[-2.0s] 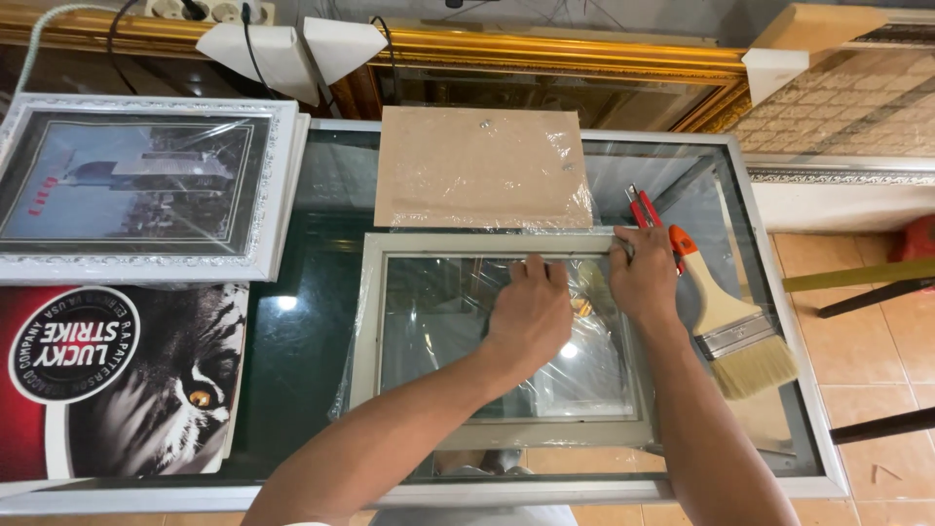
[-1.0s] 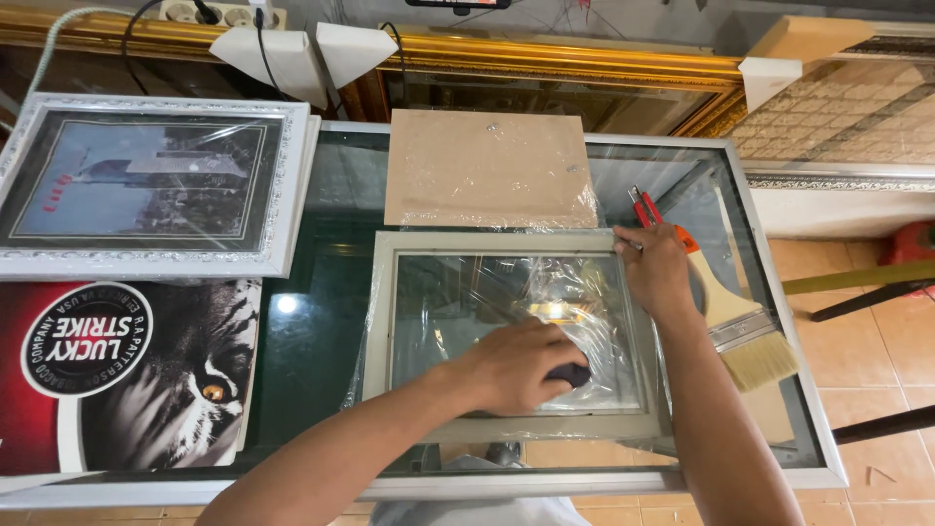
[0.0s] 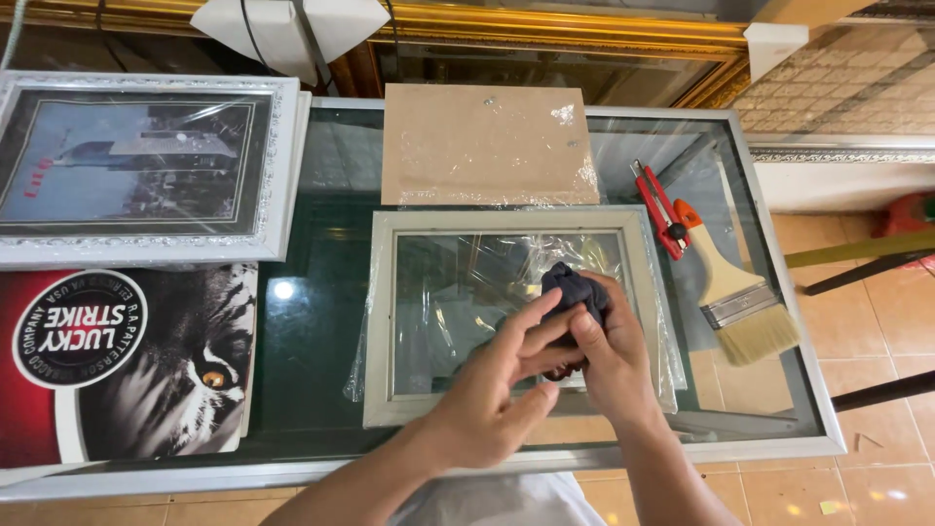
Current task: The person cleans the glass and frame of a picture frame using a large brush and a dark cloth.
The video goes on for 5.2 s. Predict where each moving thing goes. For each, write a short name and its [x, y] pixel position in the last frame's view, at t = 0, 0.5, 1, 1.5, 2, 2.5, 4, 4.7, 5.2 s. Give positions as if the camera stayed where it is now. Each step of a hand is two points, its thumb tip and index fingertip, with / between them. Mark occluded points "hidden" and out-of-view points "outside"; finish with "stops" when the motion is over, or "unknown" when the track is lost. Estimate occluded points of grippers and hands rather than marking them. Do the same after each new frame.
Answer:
dark cloth: [573, 300] [618, 243] [390, 250] [603, 253] [432, 271] [461, 286] [405, 380] [582, 351] [404, 346]
left hand: [551, 385]/[543, 292] [376, 212]/[370, 206] [383, 212]/[375, 210] [383, 213]/[372, 213] [390, 217]/[371, 212] [392, 216]/[371, 215] [383, 212]/[373, 211] [392, 220]/[371, 214] [394, 218]/[374, 213]
right hand: [583, 314]/[576, 278] [612, 249]/[641, 228] [393, 271]/[399, 240] [593, 266]/[618, 248] [430, 292]/[442, 263] [454, 306]/[478, 276] [425, 403]/[399, 372] [602, 377]/[573, 365] [419, 362]/[394, 334]

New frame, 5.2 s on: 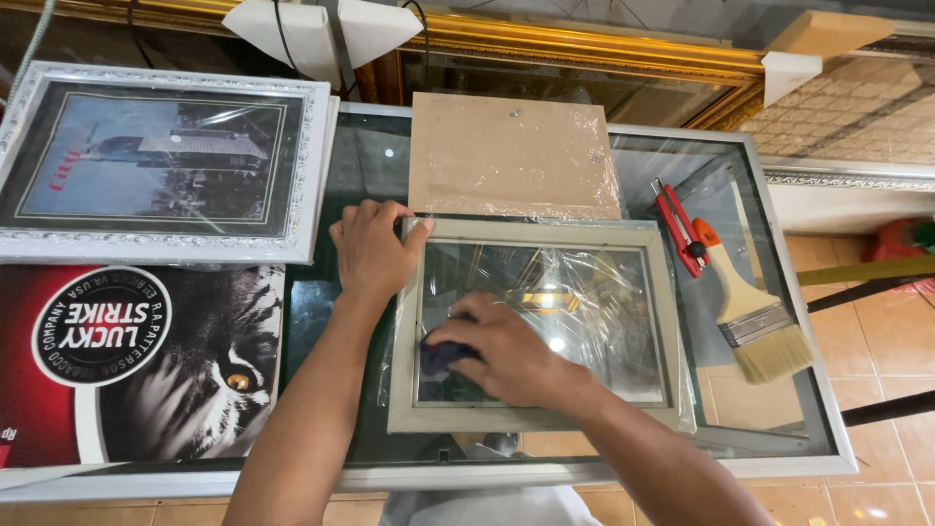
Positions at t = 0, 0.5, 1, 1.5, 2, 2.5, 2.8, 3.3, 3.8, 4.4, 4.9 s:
dark cloth: [443, 355] [532, 296] [637, 284] [430, 266] [547, 260] [437, 300] [426, 391] [471, 260] [629, 284] [441, 294] [479, 265]
left hand: [430, 226]/[408, 219] [427, 225]/[404, 220] [426, 228]/[407, 224] [426, 227]/[405, 220] [428, 227]/[408, 223] [413, 219]/[405, 218] [413, 217]/[404, 215] [428, 227]/[407, 221] stops
right hand: [456, 372]/[433, 343] [525, 305]/[546, 281] [628, 277]/[654, 253] [426, 277]/[441, 253] [541, 266]/[559, 252] [437, 329]/[435, 303] [433, 420]/[428, 394] [474, 279]/[474, 258] [628, 297]/[632, 275] [436, 305]/[452, 285] [475, 276]/[488, 248]

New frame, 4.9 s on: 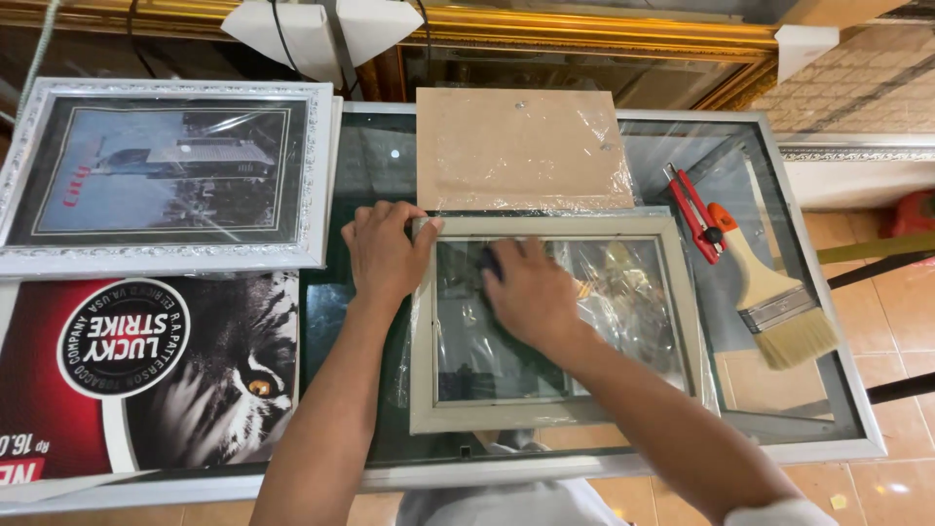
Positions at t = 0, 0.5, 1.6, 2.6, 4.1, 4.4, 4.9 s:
dark cloth: [491, 260] [464, 342] [638, 322] [501, 359] [456, 247] [593, 249] [653, 299]
right hand: [488, 271]/[500, 242] [470, 362]/[463, 334] [636, 336]/[644, 313] [532, 383]/[499, 380] [467, 264]/[466, 249] [592, 257]/[593, 244] [653, 313]/[650, 294]

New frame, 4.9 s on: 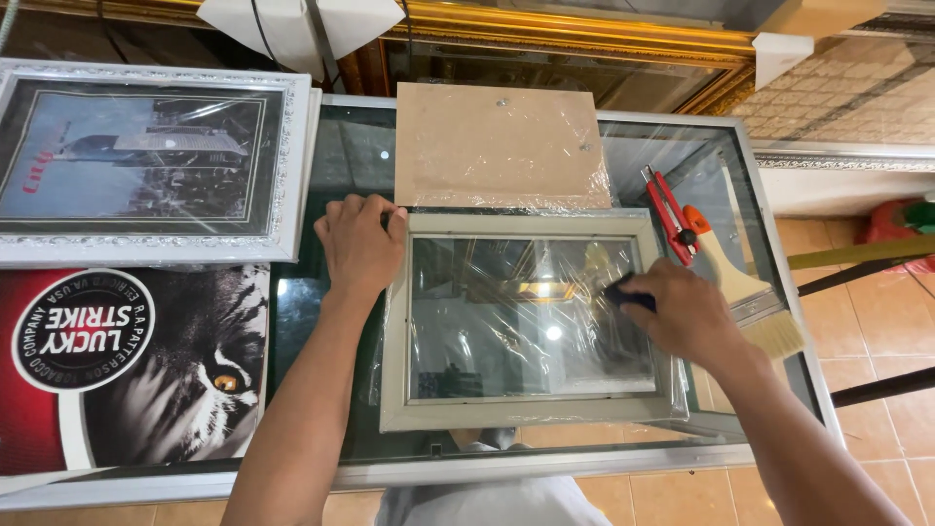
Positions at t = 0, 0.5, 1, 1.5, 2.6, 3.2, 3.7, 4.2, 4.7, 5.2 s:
dark cloth: [627, 295] [589, 367] [424, 347] [568, 350] [426, 286] [427, 265] [608, 251] [421, 278] [425, 241] [631, 257]
right hand: [626, 309]/[624, 290] [602, 387]/[583, 373] [438, 368]/[423, 352] [575, 364]/[565, 353] [420, 301]/[427, 272] [429, 284]/[451, 264] [602, 262]/[622, 236] [428, 299]/[418, 279] [428, 262]/[428, 243] [624, 255]/[627, 240]

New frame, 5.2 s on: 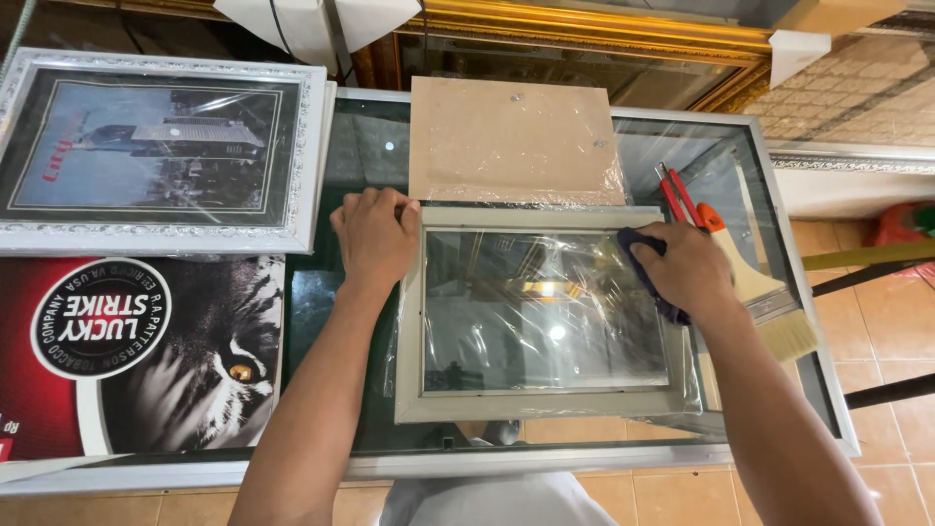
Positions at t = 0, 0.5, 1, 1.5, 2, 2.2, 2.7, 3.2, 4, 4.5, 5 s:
dark cloth: [643, 253] [641, 354] [526, 394] [551, 396] [426, 233] [447, 228] [522, 240] [658, 247] [650, 376] [472, 372] [561, 377]
left hand: [415, 205]/[406, 207] [411, 204]/[400, 205] [495, 373]/[543, 310] [552, 431]/[541, 354] [446, 233]/[414, 216] [458, 239]/[426, 237] [535, 251]/[502, 251] [644, 259]/[633, 248] [635, 379]/[657, 372] [450, 389]/[480, 378] [547, 390]/[551, 328]
right hand: [636, 250]/[639, 235] [642, 378]/[632, 332] [540, 382]/[526, 348] [594, 342]/[606, 310] [656, 229]/[665, 212] [656, 224]/[659, 209] [660, 227]/[659, 209] [656, 233]/[657, 208] [655, 233]/[655, 208] [654, 238]/[655, 211] [589, 424]/[551, 318]

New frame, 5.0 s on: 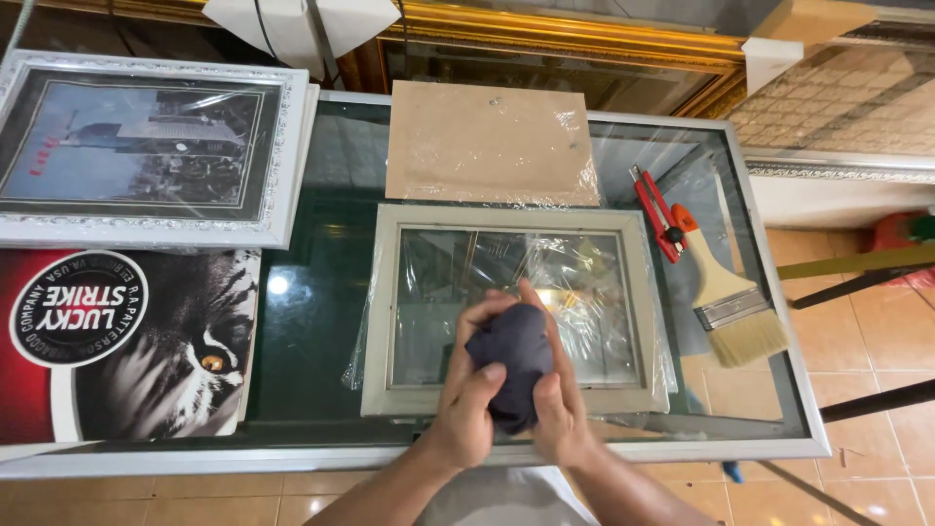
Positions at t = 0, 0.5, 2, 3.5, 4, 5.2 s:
dark cloth: [513, 359] [531, 373] [592, 331] [535, 254] [561, 278] [599, 309]
left hand: [496, 371]/[507, 313] [533, 374]/[532, 340] [539, 359]/[518, 280] [401, 196]/[384, 201] [401, 195]/[386, 202] [407, 207]/[394, 200]
right hand: [533, 402]/[508, 303] [549, 390]/[553, 338] [613, 323]/[587, 301] [533, 271]/[546, 239] [561, 293]/[569, 259] [596, 326]/[611, 287]

